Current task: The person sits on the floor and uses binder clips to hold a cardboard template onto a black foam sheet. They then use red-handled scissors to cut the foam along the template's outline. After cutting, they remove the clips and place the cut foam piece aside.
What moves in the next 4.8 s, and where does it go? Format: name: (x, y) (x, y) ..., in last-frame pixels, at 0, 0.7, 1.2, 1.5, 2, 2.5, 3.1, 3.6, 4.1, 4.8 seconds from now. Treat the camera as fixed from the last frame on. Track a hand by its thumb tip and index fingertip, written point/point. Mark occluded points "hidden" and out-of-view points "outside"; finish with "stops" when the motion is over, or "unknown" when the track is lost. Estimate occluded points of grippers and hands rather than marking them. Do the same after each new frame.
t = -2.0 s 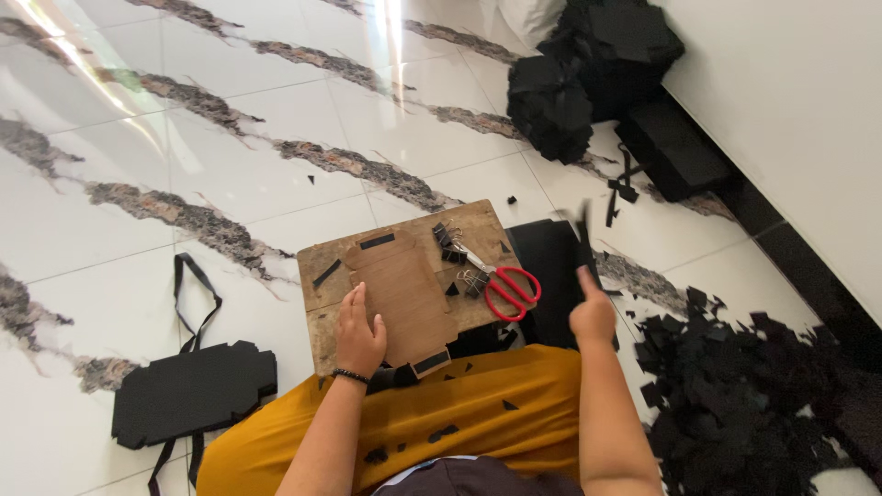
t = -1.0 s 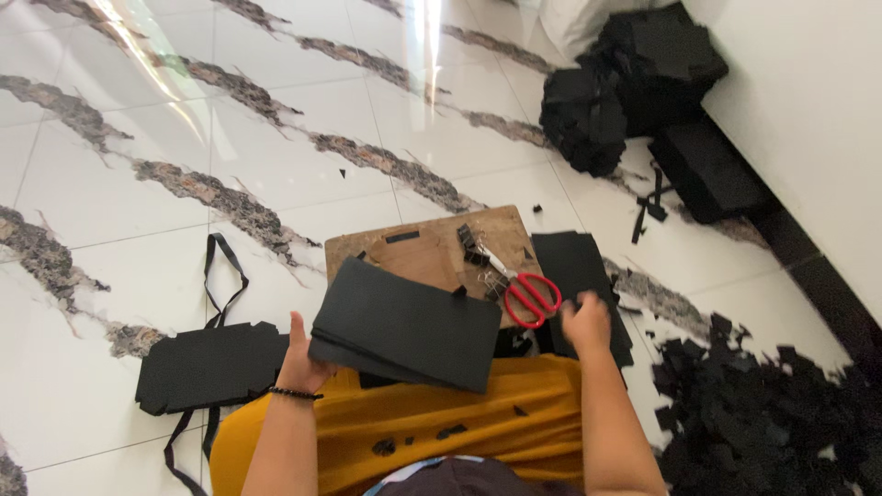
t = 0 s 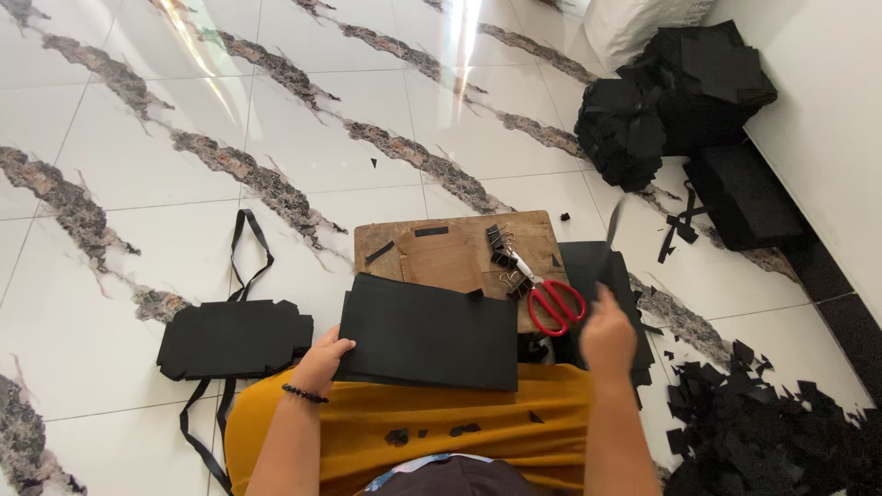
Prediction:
stack of black foam sheets: (430, 335) (367, 345) (398, 332) (411, 337) (428, 293) (438, 285) (436, 281) (426, 312) (470, 257) (453, 255)
black foam sheet: (611, 255) (424, 336) (403, 334) (412, 336) hidden hidden hidden hidden hidden hidden
left hand: (352, 341)/(361, 324) (338, 318)/(351, 320) (319, 335)/(330, 334) (341, 334)/(346, 330) (365, 320)/(360, 303) (377, 305)/(370, 294) (372, 303)/(368, 292) (388, 304)/(395, 285) (421, 280)/(417, 282) (415, 284)/(409, 274)
right hand: (596, 310)/(597, 293) (461, 317)/(453, 306) (512, 342)/(524, 348) (488, 347)/(502, 353) (501, 304)/(503, 295) (507, 288)/(516, 274) (506, 288)/(516, 276) (475, 300)/(480, 269) (478, 270)/(477, 256) (475, 279)/(483, 250)

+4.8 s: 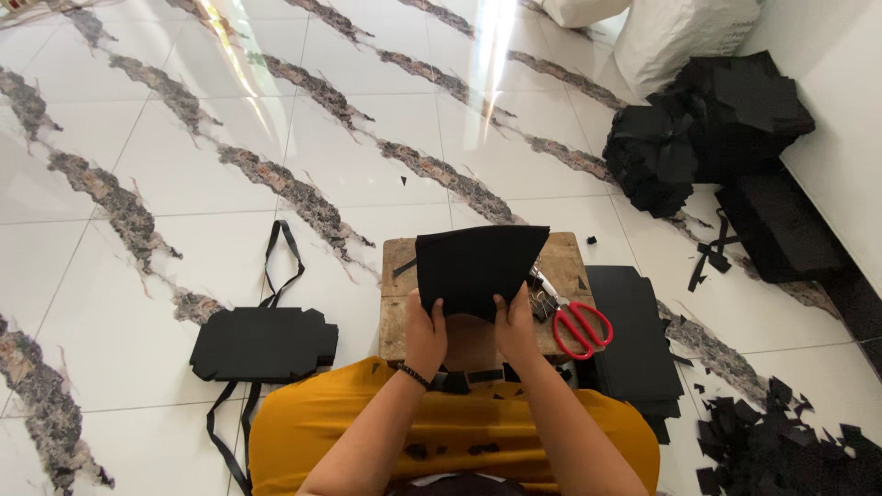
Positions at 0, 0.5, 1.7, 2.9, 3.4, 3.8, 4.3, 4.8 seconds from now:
brown cardboard template: (471, 342) (471, 342) (471, 342) (519, 280) (512, 279) (479, 297) (457, 285) (524, 268)
stack of black foam sheets: (475, 271) (467, 262) (416, 318) (461, 301) (459, 300) (453, 277) (453, 277) (457, 297)
left hand: (437, 299)/(431, 289) (438, 305)/(427, 285) (387, 338)/(365, 306) (430, 316)/(407, 289) (426, 317)/(417, 297) (454, 325)/(444, 284) (432, 307)/(441, 310) (465, 346)/(450, 319)
right hand: (496, 297)/(505, 268) (499, 297)/(511, 273) (488, 352)/(511, 336) (545, 309)/(549, 308) (536, 310)/(541, 307) (544, 323)/(545, 315) (516, 312)/(516, 305) (572, 305)/(567, 301)

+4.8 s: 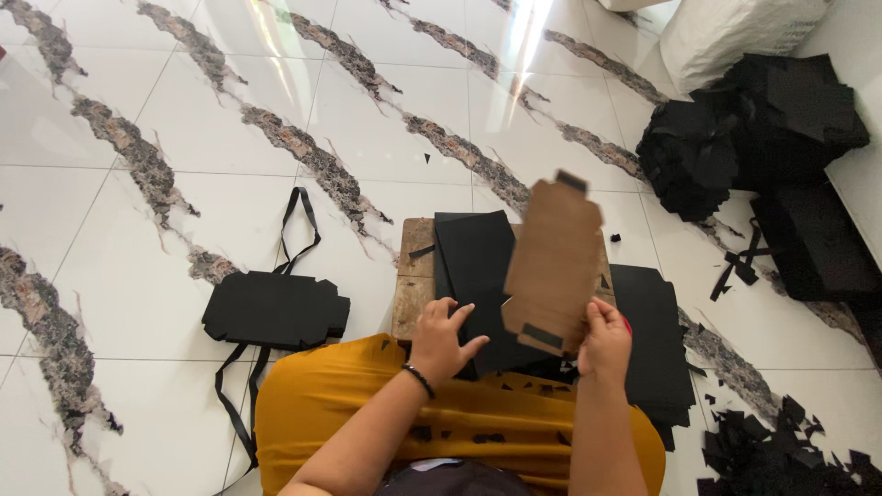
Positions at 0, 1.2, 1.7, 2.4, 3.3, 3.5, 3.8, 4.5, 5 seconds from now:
brown cardboard template: (554, 265) (555, 274) (482, 293) (473, 302) stops
stack of black foam sheets: (478, 287) (470, 288) (467, 220) stops
left hand: (479, 336)/(467, 307) (448, 328)/(434, 309) (434, 311)/(429, 306) (437, 267)/(433, 252) (431, 282)/(427, 263) (430, 305)/(426, 284) (433, 319)/(430, 294) (435, 339)/(430, 320) (440, 364)/(442, 371)
right hand: (592, 304)/(588, 299) (593, 311)/(592, 306) (527, 308)/(530, 306) (509, 267)/(514, 251) (518, 283)/(519, 265) (523, 305)/(524, 287) (524, 312)/(524, 295) (532, 332)/(530, 326) (521, 358)/(516, 353)

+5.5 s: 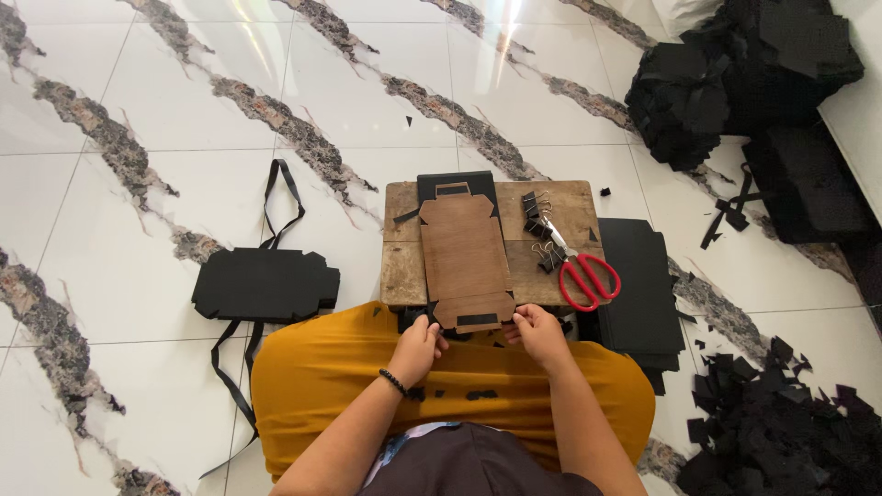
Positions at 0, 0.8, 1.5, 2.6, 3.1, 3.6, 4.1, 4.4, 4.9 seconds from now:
left hand: (436, 324)/(435, 336) (438, 324)/(434, 337) (430, 309)/(427, 270) (427, 311)/(428, 269) (422, 301)/(424, 272) (437, 311)/(433, 321) (438, 305)/(430, 316) (437, 306)/(426, 312) (429, 298)/(431, 268)
right hand: (516, 315)/(509, 316) (514, 316)/(514, 319) (509, 289)/(513, 269) (504, 294)/(511, 271) (512, 289)/(516, 273) (515, 305)/(521, 300) (514, 302)/(518, 295) (514, 299)/(520, 292) (508, 280)/(512, 254)

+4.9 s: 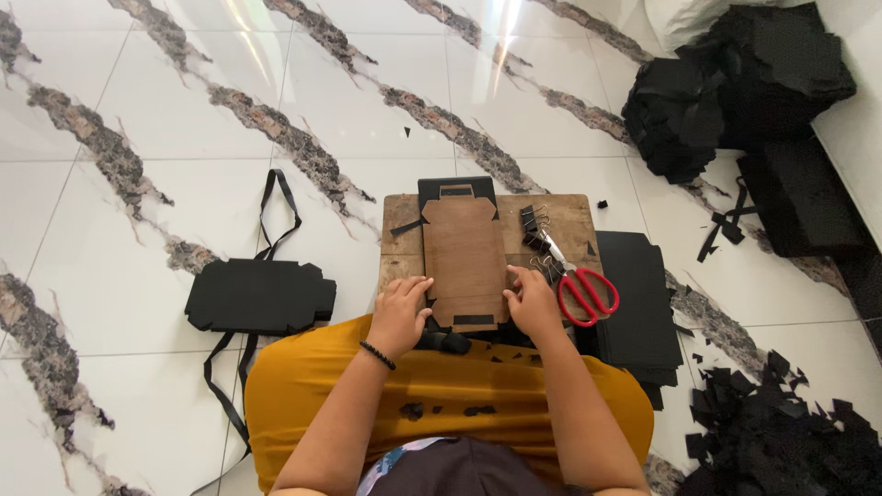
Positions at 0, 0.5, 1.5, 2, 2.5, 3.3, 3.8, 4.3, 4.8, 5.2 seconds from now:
black binder clip: (550, 271) (550, 271) (550, 271) (550, 271) (550, 271) (485, 349) (479, 352) (473, 329) (470, 341) (470, 341)
black binder clip: (535, 240) (535, 240) (535, 240) (535, 240) (535, 240) (535, 240) (535, 240) (535, 240) (533, 245) (475, 319)
left hand: (427, 312)/(429, 282) (425, 314)/(427, 278) (430, 320)/(422, 297) (432, 328)/(421, 294) (428, 324)/(421, 299) (480, 358)/(476, 342) (456, 330)/(456, 331) (450, 332)/(449, 333) (428, 341)/(401, 331) (460, 342)/(455, 326)
right hand: (506, 294)/(510, 268) (504, 290)/(505, 264) (518, 314)/(525, 313) (510, 324)/(514, 322) (517, 317)/(521, 313) (505, 341)/(507, 337) (484, 369)/(478, 364) (474, 343)/(469, 348) (536, 254)/(543, 241) (496, 312)/(500, 311)

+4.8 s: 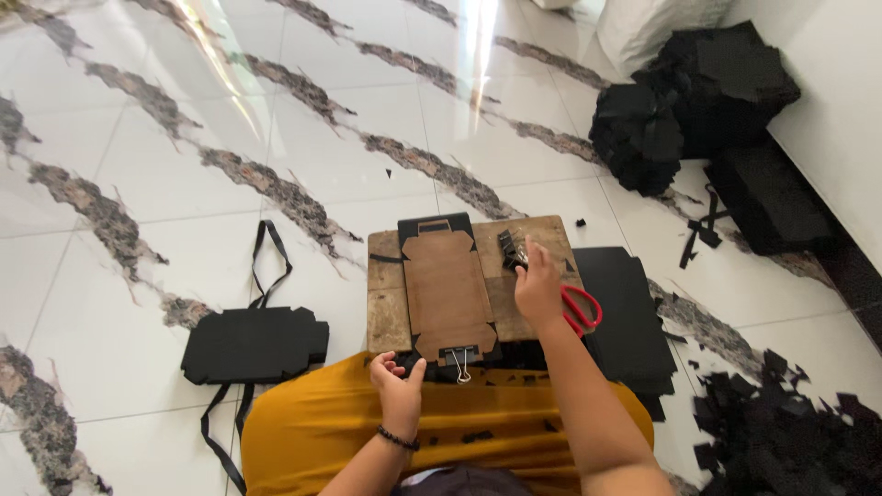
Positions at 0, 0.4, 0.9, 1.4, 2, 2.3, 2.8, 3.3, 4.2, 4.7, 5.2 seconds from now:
brown cardboard template: (448, 293) (448, 293) (448, 293) (452, 285) (454, 344) (458, 347) (449, 340) (429, 314) (441, 314) stops
stack of black foam sheets: (436, 223) (436, 223) (436, 223) (441, 216) (454, 264) (455, 266) (402, 282) (352, 327) (365, 333) (363, 340) (367, 344)
black binder clip: (515, 259) (465, 335) (470, 360) (489, 343) (510, 354) (498, 346) (441, 276) stops
black binder clip: (507, 244) (507, 244) (507, 244) (507, 244) (507, 244) (507, 244) (507, 244) (508, 237) (480, 373) (478, 377) (471, 362)
left hand: (423, 362)/(396, 355) (453, 360)/(447, 344) (475, 375)/(466, 356) (439, 353)/(410, 346) (428, 410)/(425, 388) (435, 418)/(432, 389) (409, 342)/(425, 340) (412, 344)/(432, 345) (446, 355)/(452, 359) (465, 374)/(467, 372) (443, 360)/(444, 362)
right hand: (520, 268)/(526, 255) (486, 327)/(490, 326) (485, 364)/(483, 359) (502, 354)/(499, 339) (529, 350)/(522, 349) (517, 343)/(503, 351) (497, 328)/(498, 337) (517, 229)/(519, 217) (493, 379)/(490, 379) (485, 390)/(478, 383) (479, 374)/(473, 374)

